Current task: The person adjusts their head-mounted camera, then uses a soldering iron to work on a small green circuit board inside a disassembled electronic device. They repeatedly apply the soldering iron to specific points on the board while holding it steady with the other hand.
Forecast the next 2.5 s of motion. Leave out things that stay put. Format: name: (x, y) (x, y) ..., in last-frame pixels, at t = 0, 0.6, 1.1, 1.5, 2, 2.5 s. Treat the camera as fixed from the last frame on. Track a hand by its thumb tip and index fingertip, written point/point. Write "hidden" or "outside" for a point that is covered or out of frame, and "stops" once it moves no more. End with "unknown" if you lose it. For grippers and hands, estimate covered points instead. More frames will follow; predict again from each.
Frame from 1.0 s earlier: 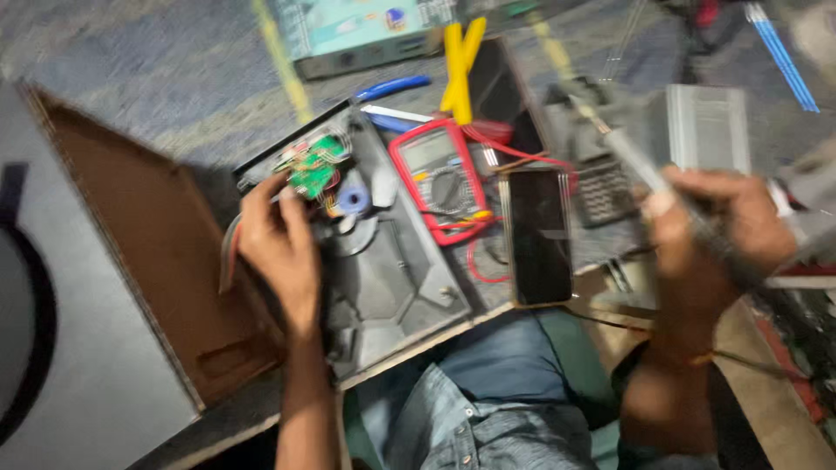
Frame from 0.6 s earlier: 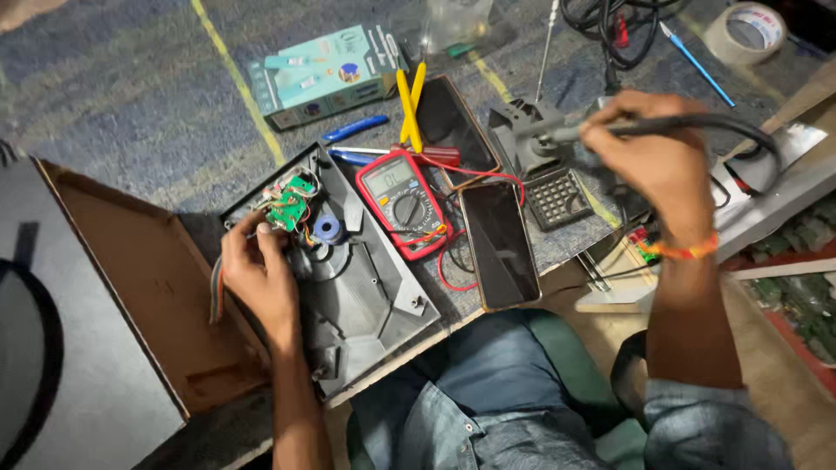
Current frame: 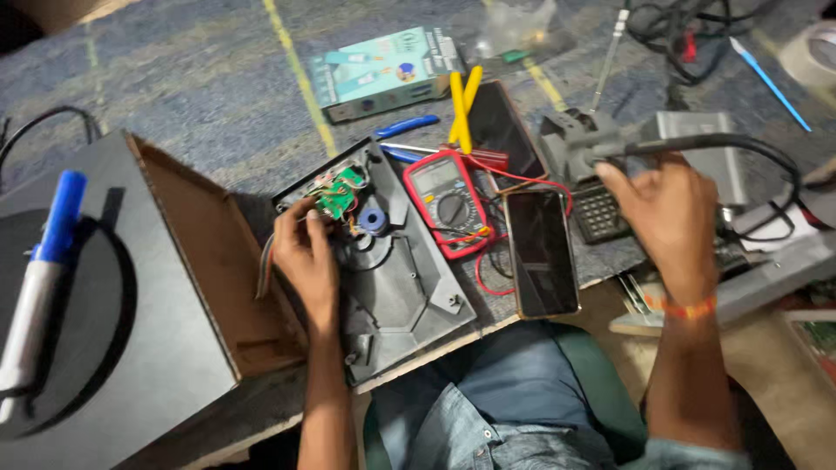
yellow-handled wire cutter: (462, 110) (464, 91) (462, 112) (456, 104) (433, 111) (433, 132)
right hand: (603, 172)/(638, 184) (439, 124)/(441, 112) (439, 104)/(452, 81) (434, 100)/(435, 58) (397, 150)/(398, 128) (351, 192)/(321, 172)

